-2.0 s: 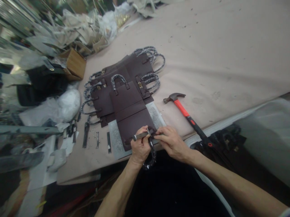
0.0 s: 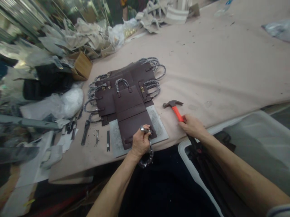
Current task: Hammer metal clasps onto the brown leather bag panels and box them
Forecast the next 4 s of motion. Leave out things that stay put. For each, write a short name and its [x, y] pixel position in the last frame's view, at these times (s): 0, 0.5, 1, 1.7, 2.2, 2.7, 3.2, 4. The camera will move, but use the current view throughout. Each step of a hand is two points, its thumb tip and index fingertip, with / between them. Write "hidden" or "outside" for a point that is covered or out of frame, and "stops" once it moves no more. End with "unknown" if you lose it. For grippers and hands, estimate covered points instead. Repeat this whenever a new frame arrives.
red and black claw hammer: [184, 123] [189, 129] [186, 130] [180, 119] stops
two-pronged steel punch: [145, 130] [148, 128] [150, 129] [149, 129] [96, 131] [99, 141] stops
left hand: [148, 132]/[150, 130] [148, 132]/[151, 128] [149, 132]/[152, 130] [151, 132]/[152, 129] [102, 134]/[103, 139] [128, 141]/[130, 140] [126, 146]/[132, 146] [104, 145]/[108, 142]
right hand: [180, 123]/[180, 122] [182, 127]/[192, 133] [178, 135]/[192, 140] [157, 131]/[153, 123] [151, 134]/[147, 131] [150, 134]/[147, 135] [153, 136]/[151, 139] [142, 136]/[141, 137]

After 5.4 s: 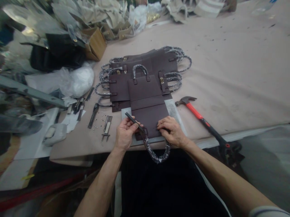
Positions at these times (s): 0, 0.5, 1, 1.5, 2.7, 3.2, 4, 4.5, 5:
red and black claw hammer: [200, 118] [200, 118] [200, 118] [200, 118] [202, 123] [195, 137] [198, 123] [195, 125] [195, 125]
flat dark chisel punch: [133, 120] [142, 126] [144, 128] [145, 128] [152, 127] [151, 127] [150, 128] [149, 128] [147, 129]
left hand: [139, 123]/[134, 119] [146, 128]/[145, 125] [147, 128]/[147, 126] [148, 129]/[149, 127] [152, 130]/[154, 127] [152, 129]/[155, 127] [152, 131]/[154, 126] [152, 129]/[153, 128] [150, 129]/[151, 127]
right hand: [161, 129]/[158, 131] [165, 124]/[162, 126] [165, 124]/[162, 126] [165, 124]/[162, 126] [197, 125]/[199, 128] [196, 137]/[206, 145] [195, 123]/[196, 126] [159, 133]/[157, 127] [160, 132]/[159, 126]

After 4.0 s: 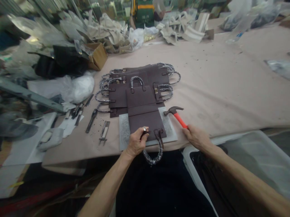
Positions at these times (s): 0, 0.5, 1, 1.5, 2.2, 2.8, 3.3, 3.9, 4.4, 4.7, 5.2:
red and black claw hammer: [187, 128] [184, 129] [184, 129] [184, 129] [184, 129] [184, 129] [184, 129] [187, 127] [225, 120] [192, 130] [187, 123]
right hand: [184, 128]/[185, 131] [153, 136]/[151, 131] [154, 136]/[153, 131] [154, 136]/[153, 131] [154, 135]/[153, 131] [155, 135]/[153, 131] [165, 130]/[164, 127] [182, 127]/[185, 132] [196, 130]/[194, 132] [185, 132]/[192, 138] [169, 126]/[169, 119]

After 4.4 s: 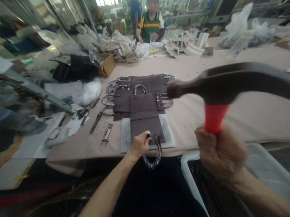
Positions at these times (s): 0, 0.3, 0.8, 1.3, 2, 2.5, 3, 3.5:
red and black claw hammer: [215, 127] [190, 136] [186, 131] stops
flat dark chisel punch: [149, 135] [148, 135] [149, 136] [113, 120] [115, 132] stops
thin metal hole punch: [106, 131] [106, 131] [106, 131] [105, 130] [104, 129] [105, 124] [143, 132] [143, 134]
left hand: [149, 138]/[151, 135] [149, 138]/[151, 136] [150, 139]/[151, 136] [120, 123]/[121, 126] [106, 132]/[103, 133] [109, 127]/[108, 126] [146, 131]/[145, 132] [145, 132]/[145, 133]
right hand: [192, 134]/[190, 137] [184, 138]/[190, 144] [168, 132]/[169, 126] [152, 142]/[150, 133] stops

